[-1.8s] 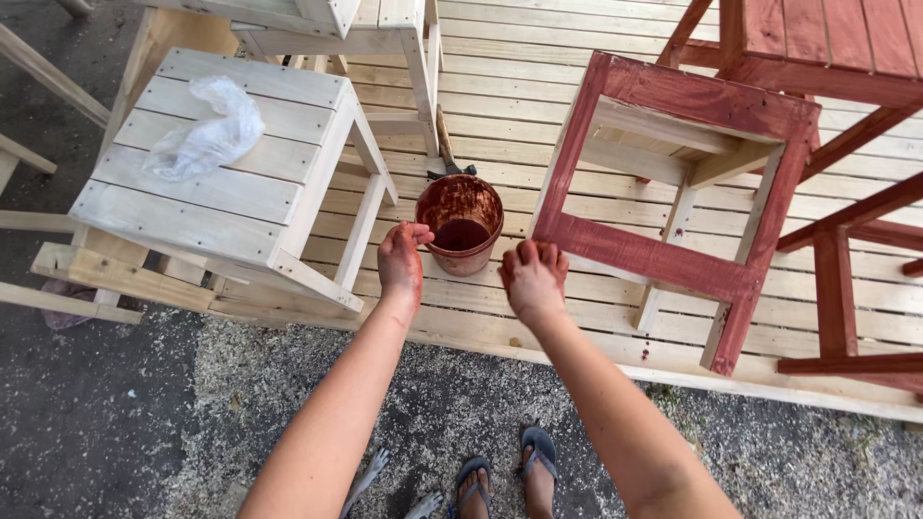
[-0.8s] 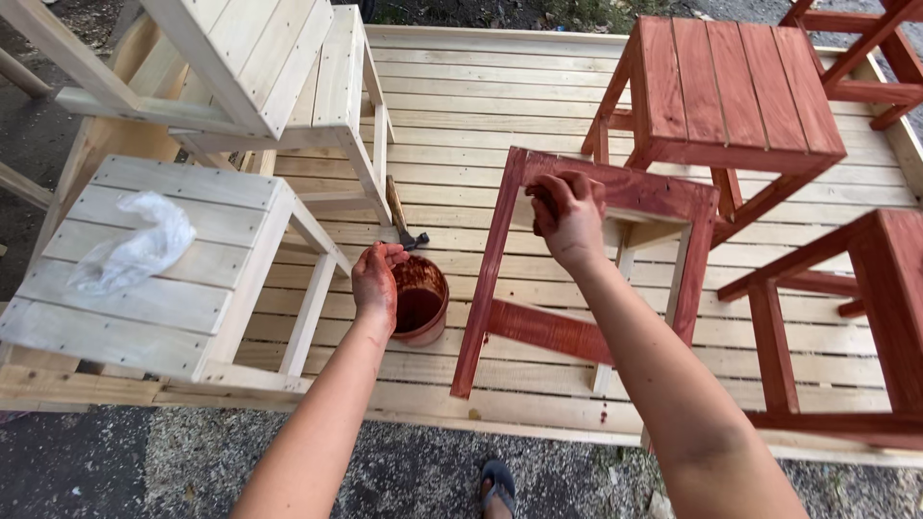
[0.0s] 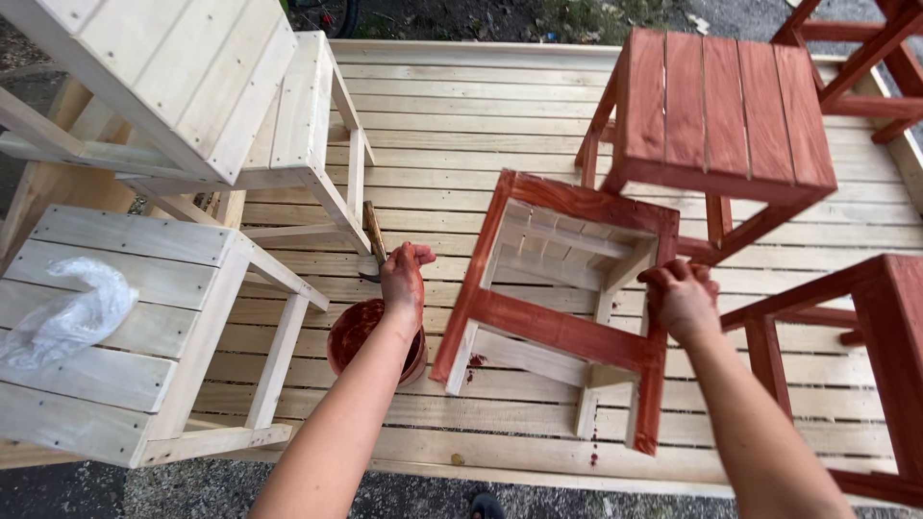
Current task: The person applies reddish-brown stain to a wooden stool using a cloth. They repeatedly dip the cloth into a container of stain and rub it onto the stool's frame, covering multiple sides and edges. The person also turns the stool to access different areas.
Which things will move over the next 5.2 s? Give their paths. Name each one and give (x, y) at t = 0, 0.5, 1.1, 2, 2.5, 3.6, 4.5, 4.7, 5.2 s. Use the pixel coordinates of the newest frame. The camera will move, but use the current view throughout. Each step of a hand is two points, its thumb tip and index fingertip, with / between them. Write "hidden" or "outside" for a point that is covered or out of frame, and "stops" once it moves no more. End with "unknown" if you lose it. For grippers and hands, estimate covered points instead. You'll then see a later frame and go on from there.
stain-soaked reddish-brown cloth: (669, 285) (619, 242) (523, 177) (669, 229) (545, 244) (529, 303) (498, 205) (497, 229) (490, 315)
left hand: (402, 236)/(421, 244) (449, 211)/(463, 221) (463, 207)/(469, 214) (473, 227)/(487, 264) (446, 239)/(456, 261) (422, 236)/(449, 257) (391, 235)/(414, 250) (390, 240)/(414, 254) (394, 274)/(418, 290)
right hand: (647, 289)/(640, 278) (609, 239)/(607, 223) (509, 181)/(503, 173) (654, 246)/(656, 216) (543, 237)/(539, 219) (514, 292)/(498, 291) (476, 210)/(488, 198) (479, 233)/(488, 221) (467, 322)/(474, 310)

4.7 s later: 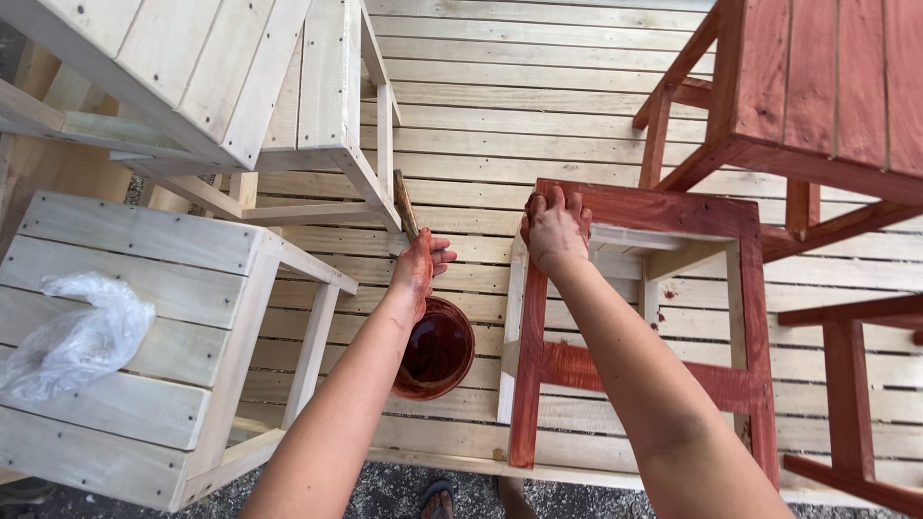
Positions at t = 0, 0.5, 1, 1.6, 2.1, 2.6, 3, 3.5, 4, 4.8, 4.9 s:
stain-soaked reddish-brown cloth: (548, 218) (543, 322) (538, 416) (593, 280) (571, 175) (550, 216) (544, 308) (538, 413) (586, 408) (639, 361) (676, 367)
left hand: (426, 231)/(450, 244) (435, 276)/(459, 290) (452, 297)/(475, 311) (439, 244)/(462, 261) (428, 223)/(451, 239) (434, 229)/(456, 244) (432, 266)/(454, 282) (431, 304)/(454, 322) (440, 309)/(461, 327) (480, 270)/(496, 278) (486, 266)/(501, 273)
right hand: (527, 222)/(537, 207) (516, 329)/(523, 314) (512, 430)/(521, 402) (592, 258)/(609, 244) (556, 175)/(557, 150) (528, 226)/(532, 210) (522, 318)/(524, 299) (516, 426)/(517, 404) (568, 415)/(570, 388) (620, 373)/(616, 348) (657, 380)/(652, 352)

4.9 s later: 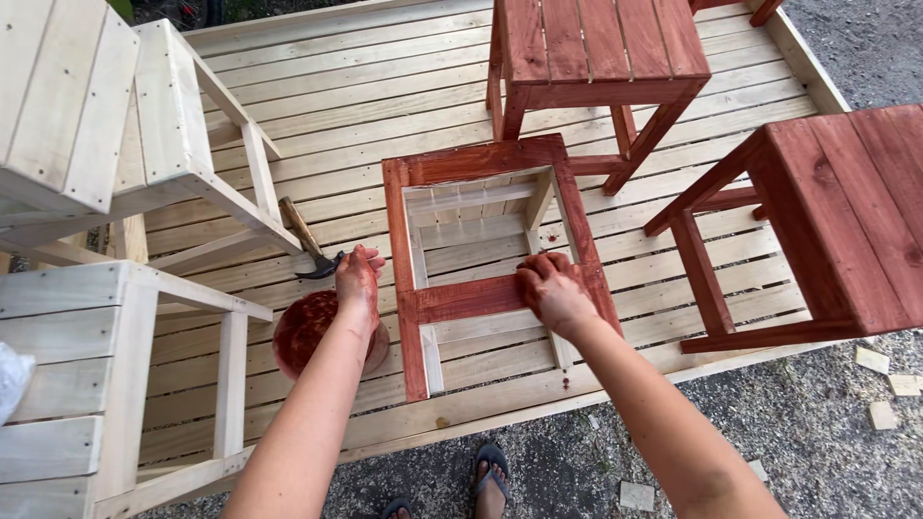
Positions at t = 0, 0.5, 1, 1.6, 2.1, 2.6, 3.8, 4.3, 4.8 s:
stain-soaked reddish-brown cloth: (539, 278) (585, 239) (561, 151) (574, 184) (599, 273) (633, 347) (537, 194) (440, 229) (445, 230)
left hand: (357, 240)/(375, 245) (360, 220)/(374, 225) (350, 192)/(365, 199) (363, 190)/(376, 196) (375, 219)/(389, 223) (386, 235)/(399, 238) (367, 191)/(387, 215) (365, 194)/(394, 222) (362, 192)/(386, 216)
right hand: (528, 294)/(518, 273) (575, 244)/(569, 219) (548, 157)/(556, 126) (556, 192)/(563, 167) (587, 286)/(590, 253) (626, 358)/(618, 326) (537, 181)/(541, 182) (430, 226)/(439, 216) (445, 225)/(432, 192)

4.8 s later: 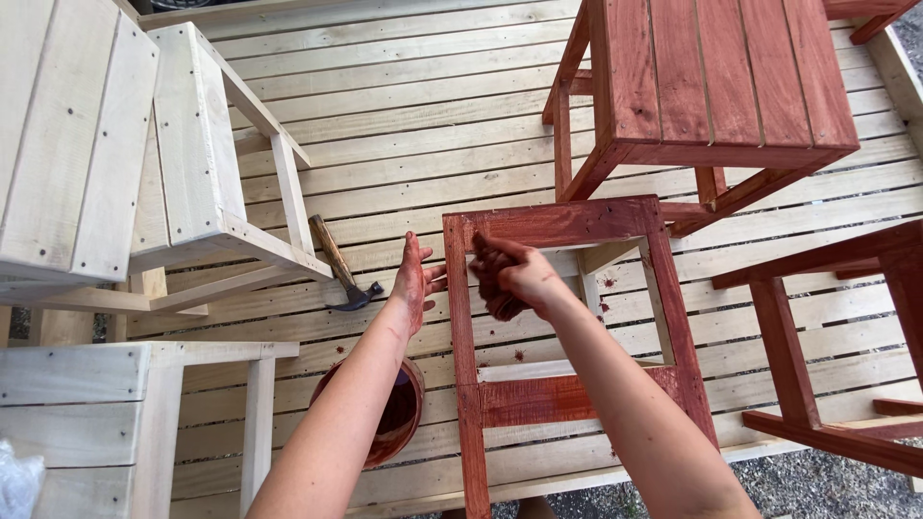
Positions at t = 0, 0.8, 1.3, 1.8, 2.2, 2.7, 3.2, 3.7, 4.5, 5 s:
stain-soaked reddish-brown cloth: (499, 284) (634, 206) (505, 225) (448, 244) (461, 215) (465, 301) (566, 280) (560, 187) (587, 219) (447, 250)
left hand: (408, 235)/(427, 249) (382, 238)/(409, 248) (373, 238)/(407, 247) (352, 232)/(388, 241) (335, 238)/(373, 244) (353, 227)/(392, 236) (385, 229)/(416, 241) (364, 239)/(397, 249) (373, 224)/(409, 237) (352, 221)/(392, 235)
right hand: (501, 280)/(487, 236) (601, 207)/(627, 185) (482, 241)/(484, 216) (443, 239)/(427, 228) (450, 228)/(443, 202) (464, 327)/(448, 309) (577, 264)/(584, 252) (553, 200)/(566, 163) (565, 221)/(575, 214) (442, 211)/(437, 214)

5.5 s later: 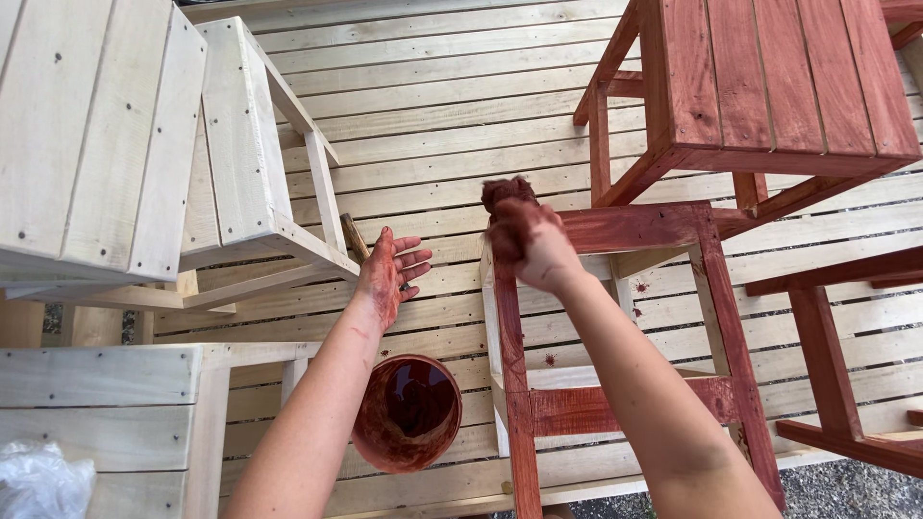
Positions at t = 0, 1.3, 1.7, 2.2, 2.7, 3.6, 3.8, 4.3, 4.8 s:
stain-soaked reddish-brown cloth: (508, 213) (497, 245) (516, 247) (633, 233) (716, 206) (649, 205) (588, 208) (479, 235) (484, 331)
left hand: (385, 227)/(420, 239) (424, 234)/(438, 240) (430, 233)/(444, 239) (447, 232)/(458, 238) (461, 228)/(471, 233) (429, 243)/(441, 243) (411, 256)/(425, 255) (364, 279)/(381, 276) (380, 291)/(401, 287)
right hand: (512, 259)/(500, 205) (478, 257)/(471, 226) (501, 240)/(503, 228) (622, 218)/(627, 208) (746, 172)/(730, 167) (633, 226)/(659, 201) (574, 230)/(595, 196) (482, 260)/(476, 217) (482, 351)/(478, 317)

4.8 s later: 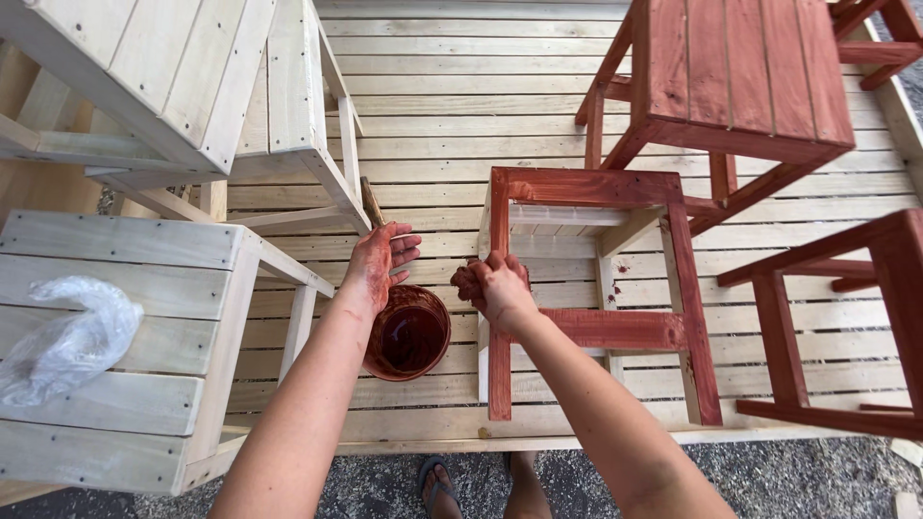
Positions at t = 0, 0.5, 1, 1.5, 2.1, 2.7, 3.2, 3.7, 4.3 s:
stain-soaked reddish-brown cloth: (477, 283) (475, 366) (563, 261) (662, 193) (552, 190) (493, 208) (501, 298) (508, 385) (540, 225)
left hand: (393, 222)/(410, 227) (406, 239)/(423, 241) (402, 220)/(416, 223) (403, 195)/(416, 200) (405, 201)/(415, 205) (358, 227)/(372, 227) (360, 248)/(379, 247) (358, 272)/(378, 270) (369, 250)/(385, 250)
right hand: (474, 300)/(473, 269) (471, 384)/(466, 351) (578, 246)/(571, 231) (663, 200)/(669, 178) (553, 210)/(544, 174) (500, 225)/(485, 201) (515, 308)/(490, 301) (518, 409)/(492, 390) (547, 242)/(529, 207)

